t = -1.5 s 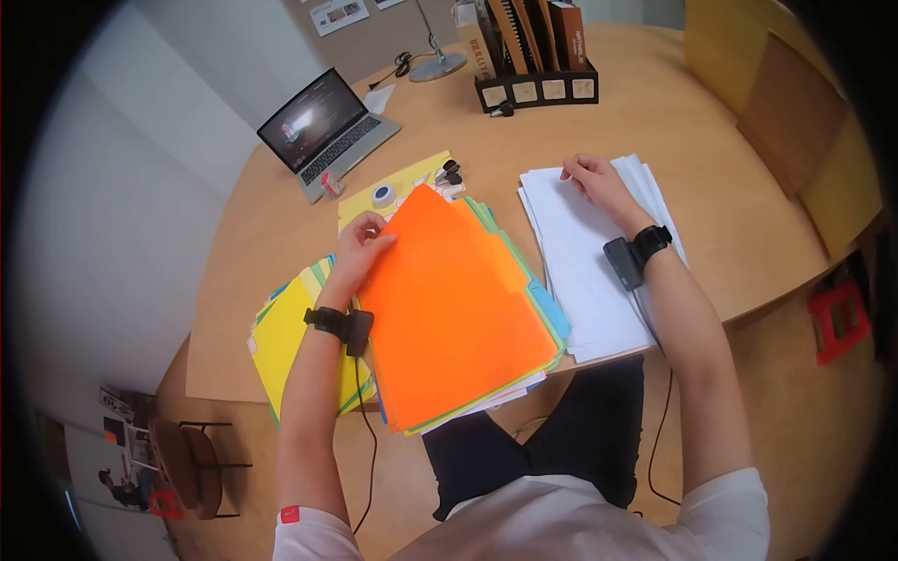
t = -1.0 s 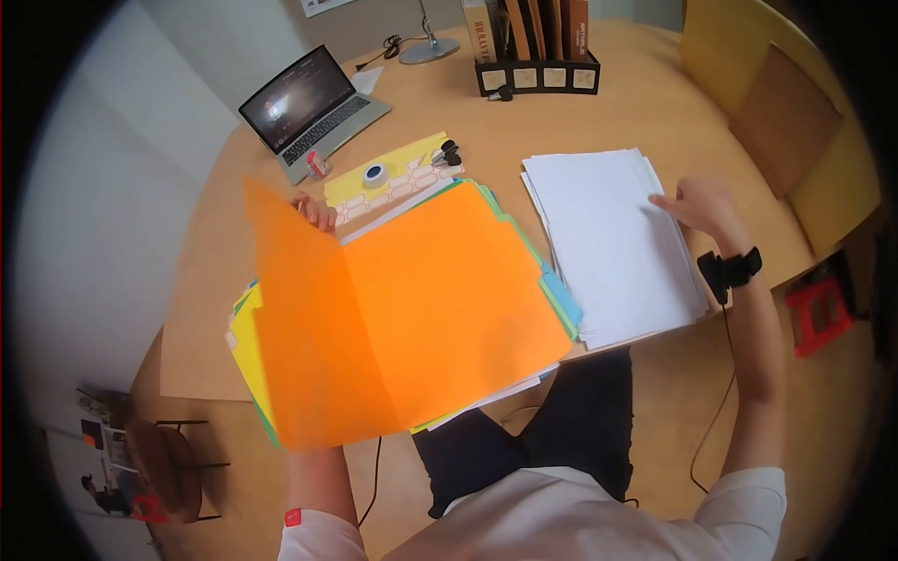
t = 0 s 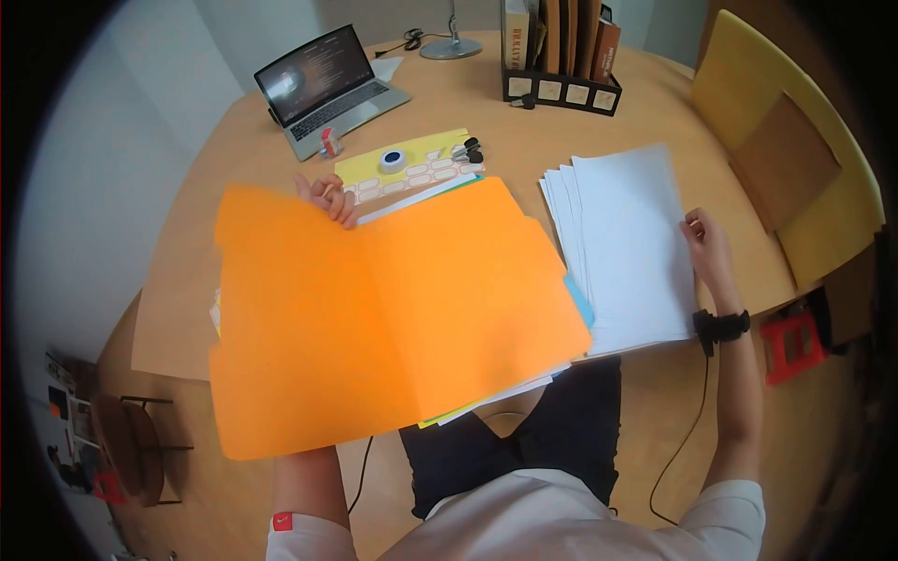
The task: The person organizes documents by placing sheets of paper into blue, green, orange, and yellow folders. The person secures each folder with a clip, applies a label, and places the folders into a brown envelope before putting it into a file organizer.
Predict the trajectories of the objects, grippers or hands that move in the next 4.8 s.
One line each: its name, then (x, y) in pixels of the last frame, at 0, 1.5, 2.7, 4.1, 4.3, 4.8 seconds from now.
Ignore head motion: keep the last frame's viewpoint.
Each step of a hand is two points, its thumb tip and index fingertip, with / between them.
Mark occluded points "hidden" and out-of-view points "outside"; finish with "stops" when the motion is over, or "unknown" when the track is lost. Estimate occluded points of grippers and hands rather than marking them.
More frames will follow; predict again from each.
orange folder: (414, 316) (369, 326) (468, 298) stops
white paper sheet: (634, 250) (458, 293) hidden hidden hidden hidden
black claw clip (staple remover): (469, 150) (469, 150) (465, 140) hidden (519, 153) (519, 153)
left hand: (294, 176)/(338, 180) (335, 170)/(354, 187) (383, 187)/(398, 209) (357, 172)/(396, 210) stops
right hand: (682, 224)/(689, 223) (516, 239)/(527, 245) (463, 158)/(466, 136) (463, 145)/(476, 138) (432, 167)/(453, 164) (428, 152)/(437, 153)

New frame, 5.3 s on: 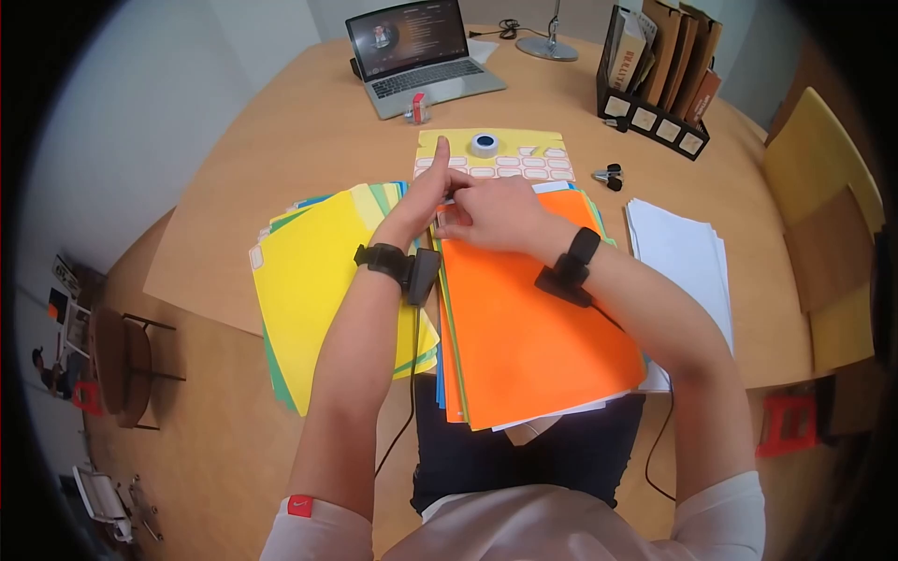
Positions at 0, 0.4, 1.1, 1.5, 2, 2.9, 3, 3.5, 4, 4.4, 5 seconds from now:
yellow folder: (317, 285) (317, 285) (317, 285) (341, 301) (320, 284) (399, 315) (487, 302) (548, 304) (506, 305) (501, 307) (486, 301)
white paper sheet: (683, 273) (683, 273) (683, 273) (683, 273) (683, 273) (683, 273) (683, 273) (683, 273) (683, 273) (722, 322) (795, 277)
left hand: (441, 141)/(480, 188) (444, 140)/(487, 194) (406, 136)/(418, 145) (296, 270)/(292, 221) (266, 251)/(252, 217) (315, 168)/(327, 139) (392, 166)/(394, 146) (457, 172)/(454, 166) (393, 156)/(408, 152) (390, 157)/(406, 157) (404, 157)/(414, 163)
right hand: (450, 230)/(468, 218) (552, 180)/(558, 190) (705, 214)/(695, 229) (699, 214)/(688, 229) (702, 215)/(691, 230) (701, 216)/(689, 230) (701, 216)/(689, 230) (699, 216)/(688, 232) (711, 240)/(717, 254) (716, 292)/(730, 298) (789, 237)/(781, 236)

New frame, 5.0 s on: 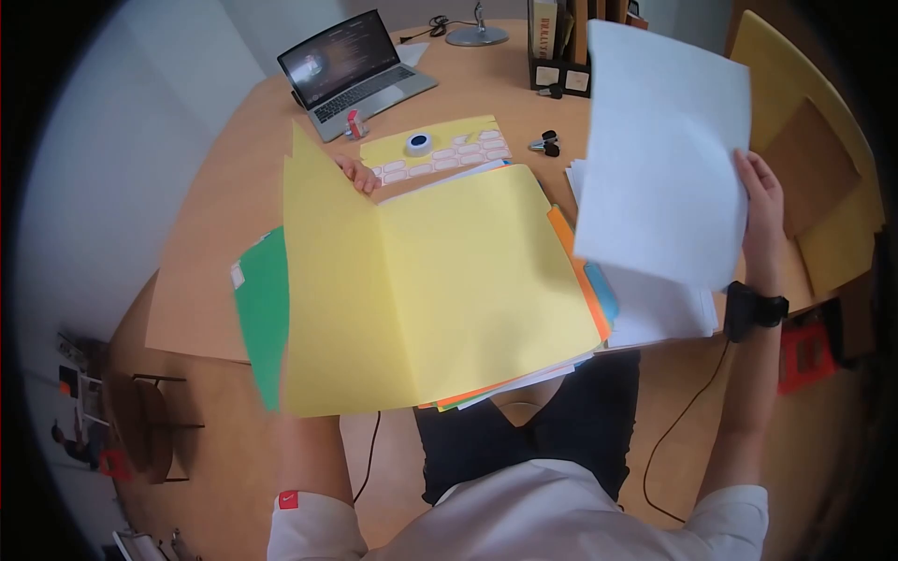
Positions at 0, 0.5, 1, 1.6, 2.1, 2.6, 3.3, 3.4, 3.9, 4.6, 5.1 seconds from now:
yellow folder: (428, 288) (370, 299) (428, 280) (490, 285) stops
white paper sheet: (662, 161) (487, 279) (509, 278) hidden hidden hidden hidden hidden hidden hidden hidden
left hand: (334, 175)/(346, 177) (346, 170)/(345, 179) (354, 178)/(366, 164) (413, 200)/(415, 199) (404, 182)/(415, 201) (390, 166)/(416, 198) (376, 162)/(417, 192) (375, 163)/(416, 192) (364, 159)/(417, 188) (413, 208)/(420, 196) (370, 172)/(376, 164)
right hand: (741, 155)/(733, 157) (531, 214)/(543, 216) (526, 218)/(544, 229) (523, 129)/(534, 133) (487, 151)/(505, 147) (494, 138)/(502, 141) (490, 132)/(501, 136) (490, 131)/(501, 134) (390, 213)/(408, 203) (589, 138)/(594, 150) (647, 172)/(647, 189)

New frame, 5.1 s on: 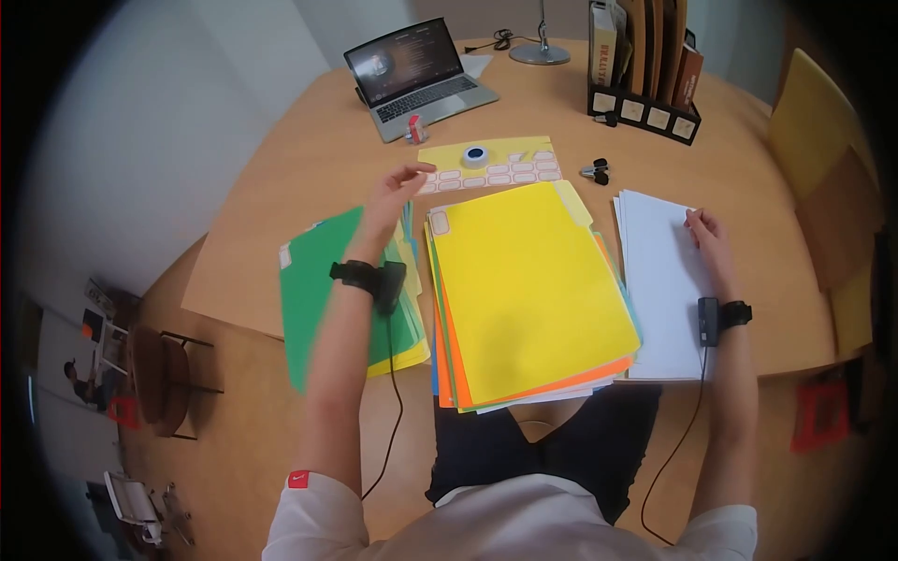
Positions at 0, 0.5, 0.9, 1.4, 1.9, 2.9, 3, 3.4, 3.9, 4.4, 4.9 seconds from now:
green folder: (323, 288) (348, 295) (346, 290) (293, 290) (485, 286) (486, 295) (482, 295) (470, 298) (432, 308) (438, 304) (493, 285)
white paper sheet: (664, 285) (664, 285) (664, 285) (664, 285) (664, 285) (683, 292) (686, 289) (740, 208) (571, 259) (536, 282) (569, 288)
left hand: (426, 178)/(433, 172) (320, 266)/(309, 229) (302, 244)/(291, 232) (225, 224)/(225, 226) (429, 177)/(431, 174) (403, 175)/(417, 174) (397, 174)/(414, 174) (398, 178)/(414, 178) (407, 178)/(419, 180) (425, 171)/(421, 183) (457, 189)/(457, 180)
right hand: (690, 210)/(688, 227) (646, 253)/(649, 245) (617, 340)/(610, 301) (735, 238)/(723, 237) (720, 249)/(730, 271) (723, 270)/(731, 281) (728, 266)/(735, 278) (797, 210)/(791, 210) (606, 213)/(615, 222) (587, 228)/(589, 239) (607, 205)/(603, 201)

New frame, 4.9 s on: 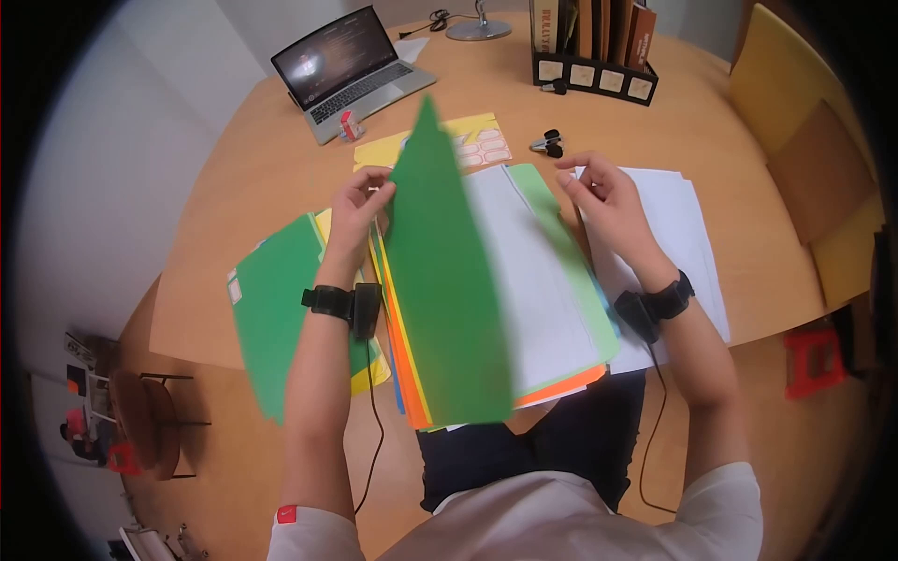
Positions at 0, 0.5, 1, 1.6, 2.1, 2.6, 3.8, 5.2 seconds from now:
green folder: (446, 288) (490, 295) stops
black claw clip (staple remover): (549, 143) (549, 142) (465, 166) (458, 167) (556, 138) stops
left hand: (392, 187)/(393, 176) (407, 187)/(419, 193) (387, 170)/(420, 192) (377, 167)/(412, 194) (376, 167)/(412, 195) (374, 166)/(410, 194) (347, 163)/(407, 186) (316, 213)/(307, 186)
right hand: (563, 182)/(559, 178) (550, 148)/(553, 121) (468, 184)/(463, 156) (459, 181)/(459, 158) (551, 143)/(562, 125) (456, 158)/(481, 154) (374, 237)/(391, 220) (632, 158)/(630, 181)

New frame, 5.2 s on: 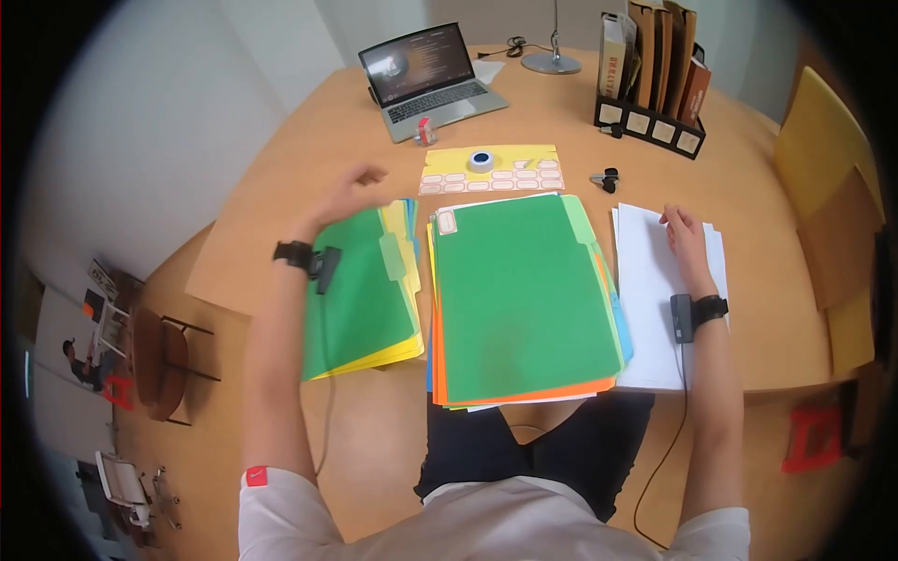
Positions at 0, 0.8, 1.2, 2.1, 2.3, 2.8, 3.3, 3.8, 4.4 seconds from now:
green folder: (354, 292) (342, 272) (323, 266) (533, 297) (531, 297) (476, 305) (464, 296) (453, 297) (406, 288)
white paper sheet: (655, 295) (655, 295) (655, 295) (655, 295) (655, 295) (655, 295) (680, 300) (723, 225) (517, 284)
left hand: (388, 200)/(383, 176) (298, 227)/(290, 220) (241, 192)/(247, 192) (449, 182)/(454, 174) (430, 172)/(438, 175) (386, 168)/(401, 176) (397, 169)/(408, 172) (400, 173)/(409, 170) (400, 173)/(404, 163)

